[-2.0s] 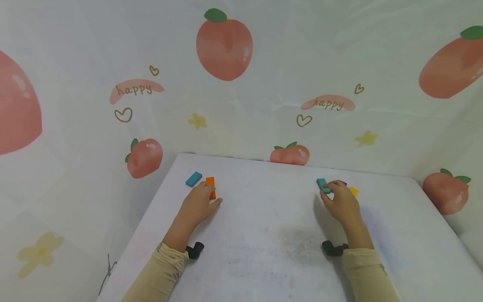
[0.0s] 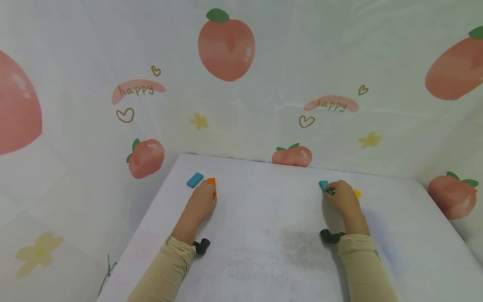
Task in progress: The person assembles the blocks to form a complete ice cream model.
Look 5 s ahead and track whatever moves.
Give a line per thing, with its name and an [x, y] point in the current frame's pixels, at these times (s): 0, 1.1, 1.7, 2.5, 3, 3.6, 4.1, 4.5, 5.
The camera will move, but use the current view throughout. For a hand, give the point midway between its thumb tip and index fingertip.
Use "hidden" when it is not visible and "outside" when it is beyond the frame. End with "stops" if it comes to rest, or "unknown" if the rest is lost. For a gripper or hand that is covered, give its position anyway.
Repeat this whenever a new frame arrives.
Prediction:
long orange block: [214, 187] [215, 188] [221, 192] [229, 199] [236, 205] [242, 209] [248, 214] [252, 217] [258, 223]
teal green block: [326, 187] [325, 188] [323, 190] [319, 192] [314, 195] [312, 196] [305, 197] [302, 199] [294, 201]
left hand: [211, 198] [212, 201] [217, 207] [226, 216] [234, 223] [240, 229] [246, 235] [250, 240] [257, 249]
right hand: [326, 194] [326, 195] [324, 198] [320, 200] [315, 203] [313, 204] [308, 206] [305, 207] [298, 210]

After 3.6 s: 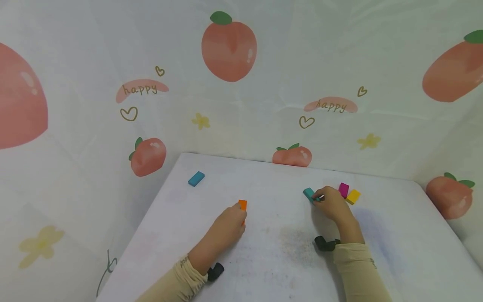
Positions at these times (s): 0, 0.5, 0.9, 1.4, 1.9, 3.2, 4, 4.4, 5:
long orange block: [243, 207] [249, 212] [252, 215] [258, 221] [261, 228] [261, 237] stops
teal green block: [311, 195] [305, 196] [301, 198] [294, 200] [285, 204] [280, 207] [276, 209] [267, 211] [262, 216]
left hand: [241, 226] [246, 233] [250, 237] [257, 246] [261, 253] [275, 206] [270, 208] [262, 211] [257, 218]
right hand: [313, 204] [307, 205] [304, 206] [297, 209] [288, 212] [284, 213] [279, 214] [272, 217] [266, 223]

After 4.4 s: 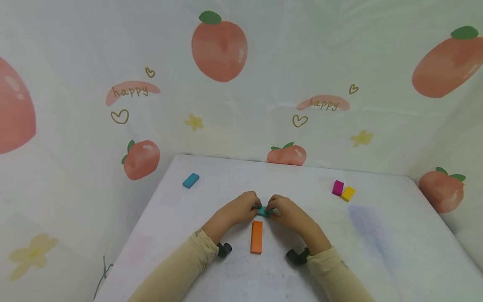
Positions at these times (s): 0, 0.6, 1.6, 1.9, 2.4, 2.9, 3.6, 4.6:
magenta block: [338, 188] [338, 188] [338, 188] [338, 188] [336, 187] [335, 186] [333, 185] [314, 188]
left hand: [258, 211] [252, 218] stops
right hand: [267, 216] [261, 223] [271, 207] [303, 188] [337, 187] [338, 192] [334, 193] [316, 195]

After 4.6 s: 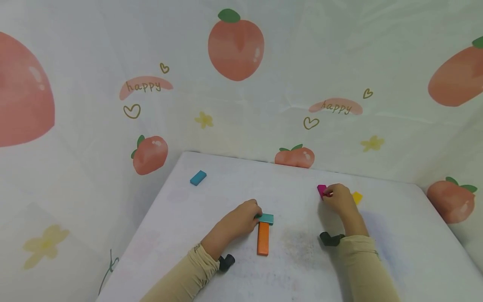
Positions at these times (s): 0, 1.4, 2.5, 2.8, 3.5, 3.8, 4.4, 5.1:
magenta block: [322, 191] [291, 196] [274, 203] [274, 203] [274, 204] [272, 205] [266, 208] [266, 209]
left hand: [258, 221] [258, 221] [258, 217] [264, 205] [268, 203] [265, 204] [259, 207] [258, 210]
right hand: [324, 198] [294, 202] [276, 210] [276, 209] [277, 208] [276, 209] [270, 213] [269, 214]

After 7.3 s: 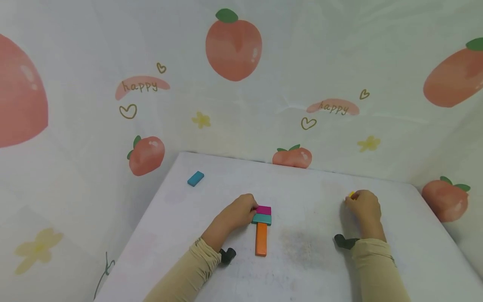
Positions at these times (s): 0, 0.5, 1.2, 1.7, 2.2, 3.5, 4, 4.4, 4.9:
yellow block: [351, 195] [350, 194] [334, 192] [322, 190] [314, 190] [291, 191] [284, 191] [278, 193] [269, 197]
right hand: [352, 201] [350, 202] [336, 198] [324, 196] [316, 196] [294, 198] [286, 198] [281, 200] [272, 202]

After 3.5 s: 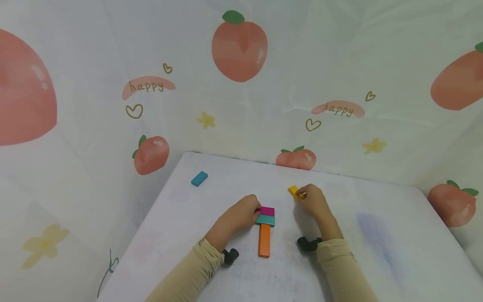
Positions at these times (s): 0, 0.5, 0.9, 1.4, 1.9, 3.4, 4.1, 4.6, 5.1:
yellow block: [295, 192] [288, 193] [282, 195] [273, 198] [268, 200] [265, 202] stops
left hand: [259, 214] [259, 213] [259, 213] [259, 213] [259, 212] [260, 213] [258, 211] [234, 190] [217, 182]
right hand: [298, 199] [290, 200] [284, 201] [276, 204] [270, 205] [267, 213] [267, 218] stops

